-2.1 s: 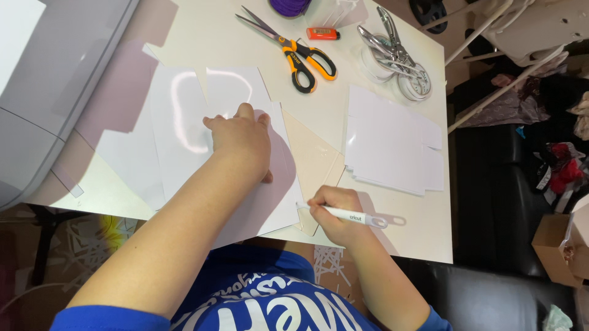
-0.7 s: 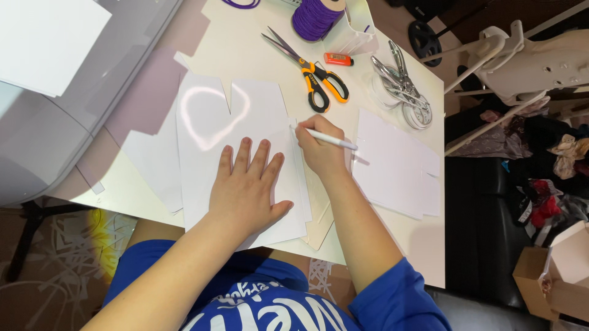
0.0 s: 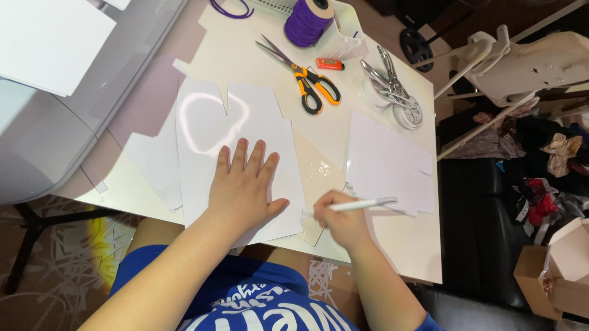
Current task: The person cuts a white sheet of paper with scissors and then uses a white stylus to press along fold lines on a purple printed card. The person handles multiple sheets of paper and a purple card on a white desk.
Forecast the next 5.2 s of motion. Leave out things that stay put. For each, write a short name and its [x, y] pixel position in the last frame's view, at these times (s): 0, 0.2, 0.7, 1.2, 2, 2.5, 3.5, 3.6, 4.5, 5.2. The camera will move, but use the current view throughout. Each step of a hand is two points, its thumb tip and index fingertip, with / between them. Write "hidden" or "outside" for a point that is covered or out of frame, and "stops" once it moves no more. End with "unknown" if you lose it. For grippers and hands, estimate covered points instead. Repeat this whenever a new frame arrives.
white scoring stylus: [352, 206] [336, 156] [314, 137] [324, 185] [304, 237] [311, 236] [364, 220] [358, 209] [355, 221] [341, 222]
purple printed card with white back and flaps: [237, 164] [237, 164] [237, 164] [237, 164] [245, 162] [254, 151] [273, 157] [270, 157] [269, 158] [271, 166]
plain white paper sheet: [155, 165] [155, 165] [155, 165] [155, 165] [164, 150] [183, 138] hidden hidden hidden hidden
left hand: [287, 199]/[272, 156] [289, 200]/[273, 156] [289, 199]/[273, 157] [290, 199]/[275, 156] [187, 200]/[188, 164] [182, 186]/[194, 184] [271, 211]/[273, 222] [272, 215]/[273, 226] [269, 222]/[268, 226] [276, 233]/[275, 242]
right hand: [317, 208]/[316, 210] [305, 146]/[306, 142] [289, 125]/[292, 120] [298, 173]/[299, 170] [279, 230]/[292, 213] [297, 215]/[297, 209] [350, 191]/[343, 186] [335, 191]/[339, 191] [329, 209]/[336, 209] [327, 207]/[338, 210]

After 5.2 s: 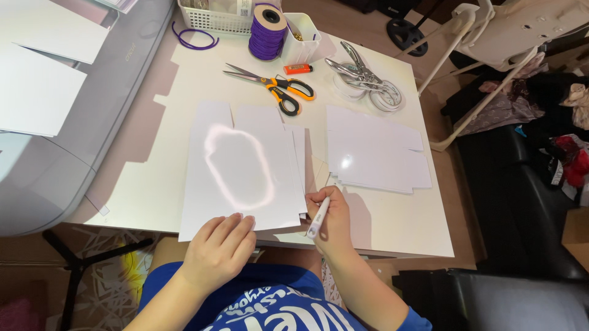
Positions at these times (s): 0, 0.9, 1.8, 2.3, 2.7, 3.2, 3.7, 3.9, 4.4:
white scoring stylus: [321, 211] [306, 198] [304, 151] [288, 146] [290, 146] [288, 146] [291, 143] stops
purple printed card with white back and flaps: [243, 171] [255, 196] [229, 203] [226, 196] [218, 202] [216, 202] [220, 197] [223, 194] [228, 191]
plain white paper sheet: hidden [233, 153] [221, 170] [216, 164] [210, 166] [205, 165] [197, 165] stops
left hand: [247, 227]/[248, 235] [195, 196]/[179, 173] [169, 178]/[162, 152] [214, 168]/[203, 133] [281, 185]/[262, 148] [256, 176]/[258, 153] [254, 174]/[250, 156] [253, 175]/[248, 155] [263, 171]/[245, 153]
right hand: [306, 200]/[316, 200] [283, 192]/[294, 184] [294, 145]/[303, 145] [276, 140]/[288, 139] [279, 138]/[287, 138] [280, 138]/[287, 138] [282, 137]/[289, 135] stops

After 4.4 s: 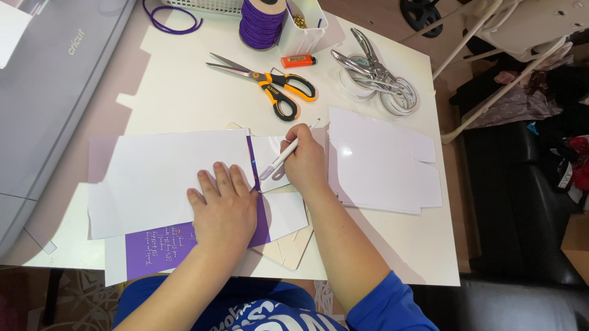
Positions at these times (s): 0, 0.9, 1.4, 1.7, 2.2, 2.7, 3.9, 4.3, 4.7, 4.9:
white scoring stylus: [287, 152] [282, 153] [285, 151] [285, 151] [284, 151] [283, 151] [284, 152] [294, 198] [296, 209] [301, 208]
purple printed card with white back and flaps: [207, 214] [206, 214] [206, 212] [206, 211] [206, 210] [205, 211] [205, 202] [195, 201] stops
plain white paper sheet: [170, 182] [167, 183] [167, 182] [167, 181] [168, 181] [167, 183] [167, 167] [164, 166] stops
left hand: [250, 191]/[230, 168] [250, 192]/[238, 165] [250, 193]/[238, 165] [250, 193]/[240, 165] [255, 197]/[238, 165] [259, 193]/[236, 162] [236, 185]/[237, 157] [244, 188]/[236, 158] stops
right hand: [278, 147]/[283, 144] [274, 145]/[284, 138] [275, 146]/[284, 139] [276, 145]/[284, 139] [274, 147]/[281, 140] [270, 151]/[277, 140] [273, 152]/[282, 142] [271, 203]/[288, 191] [276, 213]/[296, 199] [276, 211]/[301, 198]

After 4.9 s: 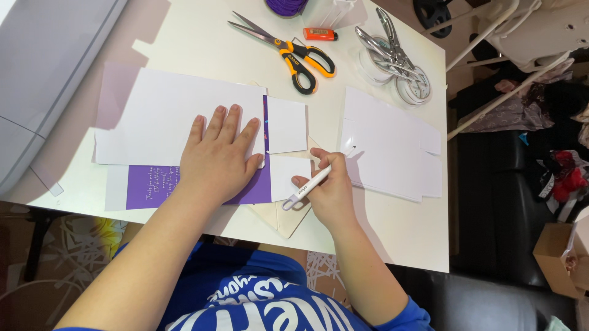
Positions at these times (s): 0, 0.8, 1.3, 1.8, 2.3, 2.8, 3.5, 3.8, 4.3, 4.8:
white scoring stylus: [318, 179] [318, 178] [318, 179] [317, 177] [300, 125] [297, 126] [299, 124] [298, 124] [322, 145] [318, 187]
purple printed card with white back and flaps: [210, 163] [210, 170] [209, 171] [209, 169] [208, 174] [209, 178] [207, 178] [207, 177] stops
plain white paper sheet: [181, 119] [177, 132] [176, 133] [175, 133] [176, 137] stops
left hand: [261, 153]/[254, 123] [260, 158]/[249, 127] [259, 159]/[249, 128] [271, 169]/[249, 127] [269, 165]/[250, 127] [259, 159]/[247, 128] stops
right hand: [292, 179]/[319, 169] [295, 180]/[318, 171] [297, 181]/[318, 171] [292, 180]/[315, 170] [291, 117]/[304, 118] [287, 118]/[299, 117] [296, 118]/[301, 116] [295, 120]/[301, 117] [302, 137]/[312, 132] [302, 178]/[315, 164]

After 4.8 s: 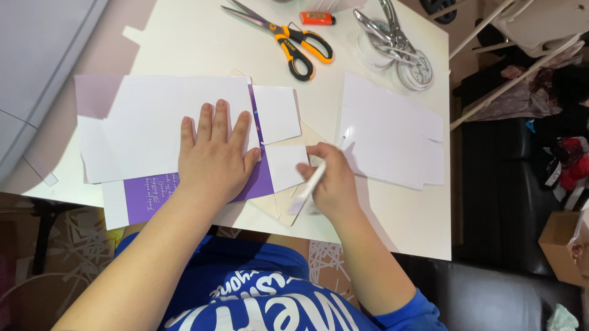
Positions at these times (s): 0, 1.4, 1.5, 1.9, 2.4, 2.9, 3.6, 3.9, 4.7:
white scoring stylus: [317, 175] [310, 160] [310, 161] [312, 174] [309, 185] [335, 176] [285, 116] [300, 152] [317, 191]
left hand: [258, 147]/[243, 116] [249, 147]/[241, 118] [249, 148]/[242, 119] [248, 149]/[241, 119] [249, 150]/[242, 119] [248, 151]/[241, 120] [244, 146]/[238, 116] [244, 146]/[239, 116] [250, 151]/[241, 117]
right hand: [300, 165]/[312, 152] [281, 152]/[272, 148] [282, 155]/[273, 149] [285, 158]/[278, 152] [279, 169]/[272, 166] [299, 167]/[291, 159] [258, 115]/[253, 109] [272, 146]/[266, 140] [290, 170]/[288, 155]

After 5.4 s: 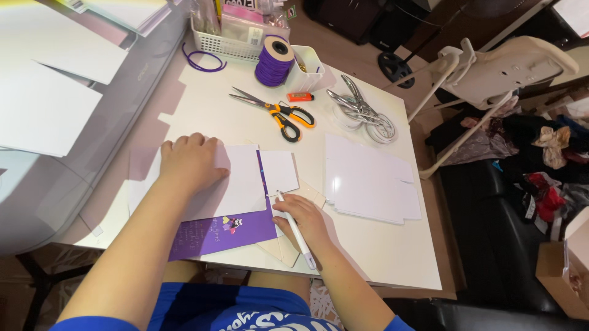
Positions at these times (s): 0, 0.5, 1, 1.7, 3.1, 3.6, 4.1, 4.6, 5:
white scoring stylus: [296, 230] [335, 204] [310, 170] [298, 178] [297, 179] [298, 180] [291, 164] stops
purple printed card with white back and flaps: [223, 210] [247, 214] [253, 196] [261, 190] stops
plain white paper sheet: [198, 182] [211, 212] [226, 228] [237, 226] [224, 221] [225, 221] [227, 225] stops
left hand: [224, 171]/[213, 143] [202, 173]/[189, 169] [203, 209]/[173, 183] [281, 239]/[278, 202] [275, 271]/[265, 236] [278, 255]/[269, 211] [265, 218]/[254, 184] [266, 215]/[250, 184] [262, 210]/[243, 182]
right hand: [275, 219]/[274, 207] [318, 183]/[321, 178] [282, 171]/[292, 157] [281, 170]/[290, 164] [281, 171]/[289, 165] [281, 173]/[290, 166] [276, 157]/[285, 151] stops

